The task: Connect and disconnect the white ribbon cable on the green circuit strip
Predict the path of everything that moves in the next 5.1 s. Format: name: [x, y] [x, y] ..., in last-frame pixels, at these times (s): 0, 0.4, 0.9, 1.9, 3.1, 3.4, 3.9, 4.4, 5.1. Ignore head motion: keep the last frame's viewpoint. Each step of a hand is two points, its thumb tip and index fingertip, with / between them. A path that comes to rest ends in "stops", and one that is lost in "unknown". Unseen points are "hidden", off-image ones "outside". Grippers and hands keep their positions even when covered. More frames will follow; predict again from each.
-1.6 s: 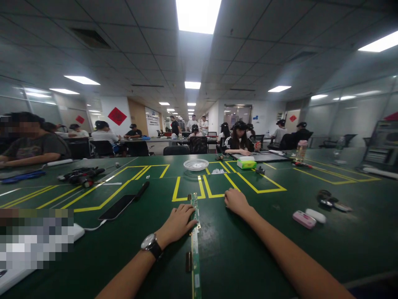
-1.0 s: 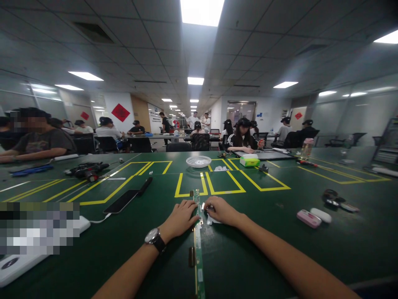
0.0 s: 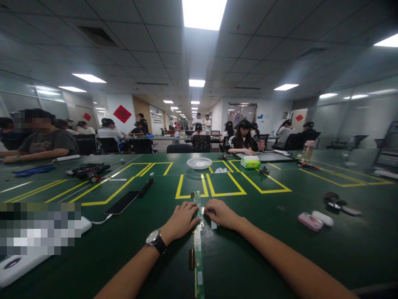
green circuit strip: [198, 243] [197, 243] [197, 242] [197, 241] [217, 202] [215, 204] [212, 202] [196, 242] [195, 244]
white ribbon cable: [213, 223] [213, 224] [212, 224] [212, 223] [237, 202] [238, 202] [246, 202] [246, 202] [221, 212]
right hand: [209, 214]/[205, 215] [209, 214]/[205, 214] [208, 213]/[207, 214] [210, 210]/[204, 213] [238, 196]/[232, 193] [238, 198]/[229, 191] [231, 203]/[219, 199] [214, 218]/[198, 219] [221, 204]/[218, 204]

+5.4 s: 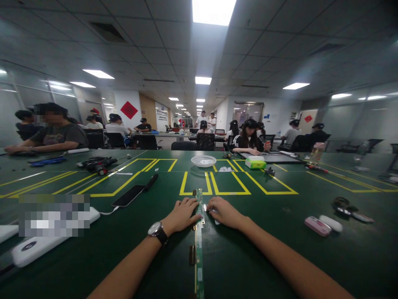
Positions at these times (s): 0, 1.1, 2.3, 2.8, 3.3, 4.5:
green circuit strip: [199, 241] [199, 241] [198, 241] [198, 240] [216, 208] [220, 200]
white ribbon cable: [216, 221] [217, 222] [217, 221] [217, 222] [237, 203] [243, 201]
left hand: [202, 216]/[202, 204] [202, 215]/[203, 204] [202, 214]/[204, 203] [202, 212]/[204, 202] [200, 207]/[201, 198] [202, 210]/[203, 201]
right hand: [211, 213]/[207, 212] [211, 214]/[205, 214] [212, 211]/[204, 211] [212, 212]/[202, 209] [238, 197]/[229, 195] [243, 199]/[234, 191]

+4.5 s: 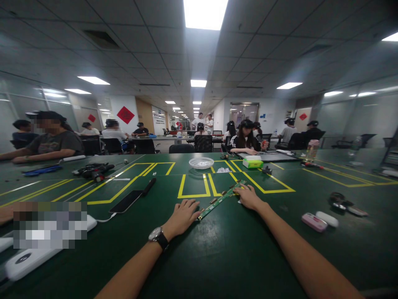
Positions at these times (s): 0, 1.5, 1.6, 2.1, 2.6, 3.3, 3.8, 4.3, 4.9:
green circuit strip: [218, 201] [198, 243] [198, 243] [198, 244] [196, 243] [200, 245] [201, 244] [201, 244] [204, 236]
white ribbon cable: [240, 201] [216, 223] [215, 223] [214, 223] [215, 222] [215, 224] [216, 224] [216, 225] [220, 219]
left hand: [200, 212]/[201, 203] [201, 217]/[203, 207] [202, 217]/[203, 207] [202, 218]/[204, 208] [201, 217]/[204, 207] [203, 221]/[203, 212] [203, 221]/[203, 212] [203, 221]/[203, 212] [196, 206]/[199, 196]
right hand: [241, 199]/[232, 192] [211, 212]/[208, 212] [210, 212]/[208, 212] [209, 212]/[206, 213] [209, 212]/[205, 213] [207, 214]/[204, 215] [207, 214]/[204, 215] [207, 213]/[205, 215] [216, 207]/[206, 209]

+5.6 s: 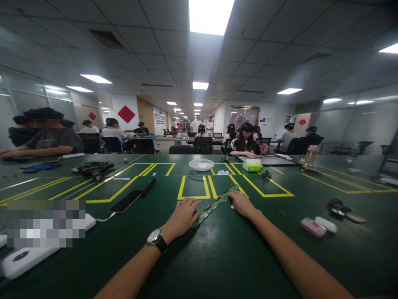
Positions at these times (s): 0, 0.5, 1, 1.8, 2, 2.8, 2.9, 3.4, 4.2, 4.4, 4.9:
green circuit strip: [214, 208] [215, 205] [217, 200] [217, 235] [209, 239] [205, 244] stops
white ribbon cable: [233, 206] [233, 206] [232, 205] [246, 211] [246, 211] [221, 221] [221, 223] [219, 225] stops
left hand: [199, 213]/[202, 203] [201, 217]/[204, 206] [203, 215]/[206, 208] [202, 216]/[205, 207] [202, 219]/[205, 208] [201, 223]/[201, 216] [200, 223]/[201, 215] [201, 222]/[201, 216] stops
right hand: [235, 200]/[228, 197] [235, 202]/[226, 194] [234, 202]/[226, 194] [218, 216]/[207, 214] [211, 220]/[201, 218] [217, 210]/[212, 211] [215, 212]/[210, 213] [211, 214]/[206, 213] [210, 214]/[206, 213] stops

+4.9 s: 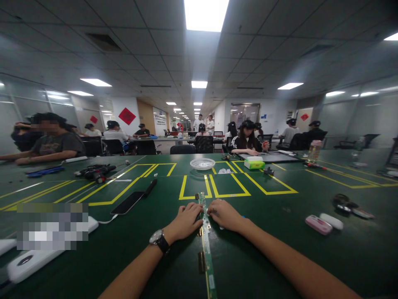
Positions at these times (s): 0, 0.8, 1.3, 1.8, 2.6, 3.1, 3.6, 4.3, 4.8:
green circuit strip: [206, 243] [212, 212] [229, 195] [225, 196] [199, 247] stops
white ribbon cable: [222, 227] [239, 212] [248, 208] [250, 212] [252, 209] [218, 215] [216, 224] [217, 228] [217, 229]
left hand: [203, 221]/[205, 215] [201, 210]/[203, 205] [203, 214]/[205, 208] [203, 214]/[204, 208] [203, 222]/[206, 208] stops
right hand: [212, 214]/[208, 216] [233, 198]/[229, 197] [246, 194]/[245, 192] [245, 198]/[237, 192] [221, 207]/[213, 206] [222, 209]/[215, 208] [210, 214]/[207, 212] [209, 215]/[206, 215] [208, 216]/[205, 217]

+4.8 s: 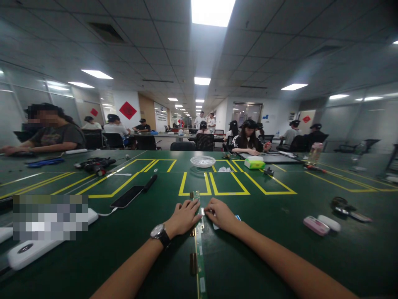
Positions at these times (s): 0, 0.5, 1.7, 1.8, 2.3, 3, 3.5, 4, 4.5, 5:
green circuit strip: [199, 243] [199, 241] [207, 229] [212, 218] [218, 209] [217, 208] [212, 219] [214, 220] [214, 220] [198, 238]
white ribbon cable: [216, 226] [217, 226] [226, 215] [233, 209] [239, 207] [238, 206] [234, 213] [234, 213] [233, 215] [245, 214]
left hand: [202, 215]/[203, 204] [202, 215]/[203, 203] [200, 208]/[200, 196] [199, 207]/[200, 197] [202, 210]/[203, 199] [203, 215]/[205, 203] [203, 210]/[204, 201] [204, 211]/[205, 202] [204, 211]/[206, 202] [202, 217]/[203, 206]
right hand: [207, 212]/[205, 214] [207, 213]/[204, 215] [220, 203]/[214, 201] [229, 198]/[224, 197] [236, 195]/[230, 193] [236, 198]/[228, 190] [230, 199]/[223, 197] [227, 200]/[219, 195] [224, 200]/[219, 200] [205, 219]/[198, 215]

